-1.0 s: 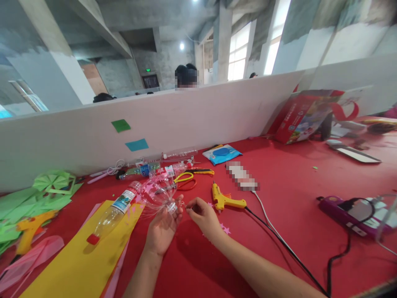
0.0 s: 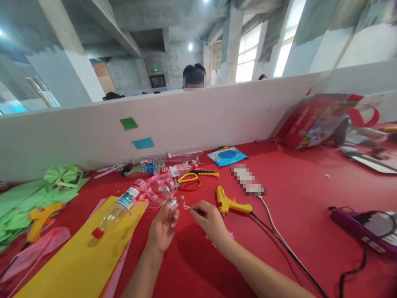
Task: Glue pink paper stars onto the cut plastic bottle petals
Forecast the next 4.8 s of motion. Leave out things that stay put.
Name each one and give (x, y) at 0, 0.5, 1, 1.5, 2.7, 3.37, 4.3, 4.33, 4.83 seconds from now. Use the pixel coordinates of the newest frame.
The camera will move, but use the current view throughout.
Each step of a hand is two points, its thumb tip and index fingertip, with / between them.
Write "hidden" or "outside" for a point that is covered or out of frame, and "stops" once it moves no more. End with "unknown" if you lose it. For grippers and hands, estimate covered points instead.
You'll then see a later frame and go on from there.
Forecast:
cut plastic bottle flower with pink stars: (163, 190) (170, 204) (162, 195) (163, 195) (170, 194) (168, 202) (185, 218) (185, 216) (165, 193)
left hand: (172, 206)/(174, 200) (184, 211)/(182, 203) (178, 206)/(177, 203) (177, 207)/(177, 204) (182, 208)/(183, 207) (192, 213)/(187, 209) unknown
right hand: (191, 212)/(188, 217) (190, 213)/(189, 216) (189, 211)/(187, 207) (190, 215)/(187, 209) (191, 216)/(189, 217) (192, 216)/(191, 217) (194, 219)/(192, 219) (194, 219)/(191, 218) (207, 205)/(204, 201)

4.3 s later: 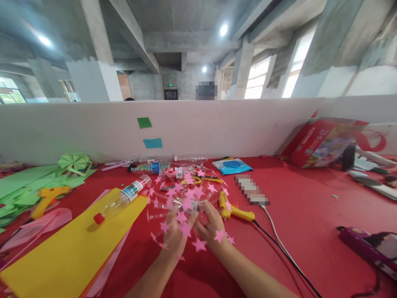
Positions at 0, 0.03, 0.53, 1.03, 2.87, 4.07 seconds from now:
cut plastic bottle flower with pink stars: (187, 212) (187, 210) (170, 186) stops
yellow hot glue gun: (232, 210) (232, 210) (232, 210) (226, 205) (220, 216) (225, 205)
right hand: (196, 214)/(194, 214) (196, 214)/(193, 213) (209, 206)/(206, 201) (237, 213)/(230, 211) (210, 219)/(211, 230) (218, 208)/(222, 213)

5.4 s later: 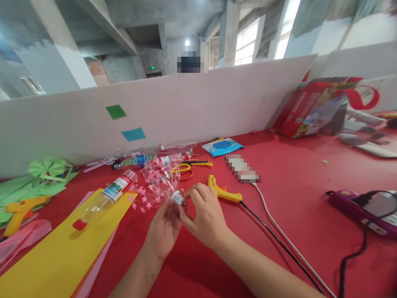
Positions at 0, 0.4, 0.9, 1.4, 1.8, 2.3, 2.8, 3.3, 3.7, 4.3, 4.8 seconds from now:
left hand: (171, 199)/(176, 195) (170, 201)/(176, 196) (169, 201)/(176, 197) (170, 201)/(178, 197) (173, 200)/(178, 198) (175, 199)/(180, 196) (178, 197)/(177, 198) stops

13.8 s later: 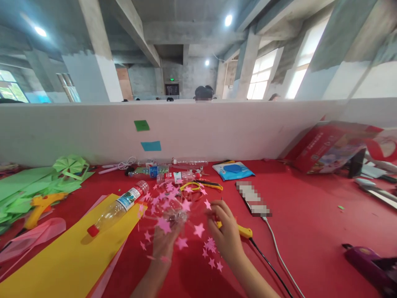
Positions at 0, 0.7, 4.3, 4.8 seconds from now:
cut plastic bottle flower with pink stars: (174, 217) (172, 208) hidden (225, 159)
left hand: (167, 213)/(168, 207) (186, 222)/(184, 218) unknown
right hand: (211, 216)/(205, 216) (193, 229)/(191, 221) unknown

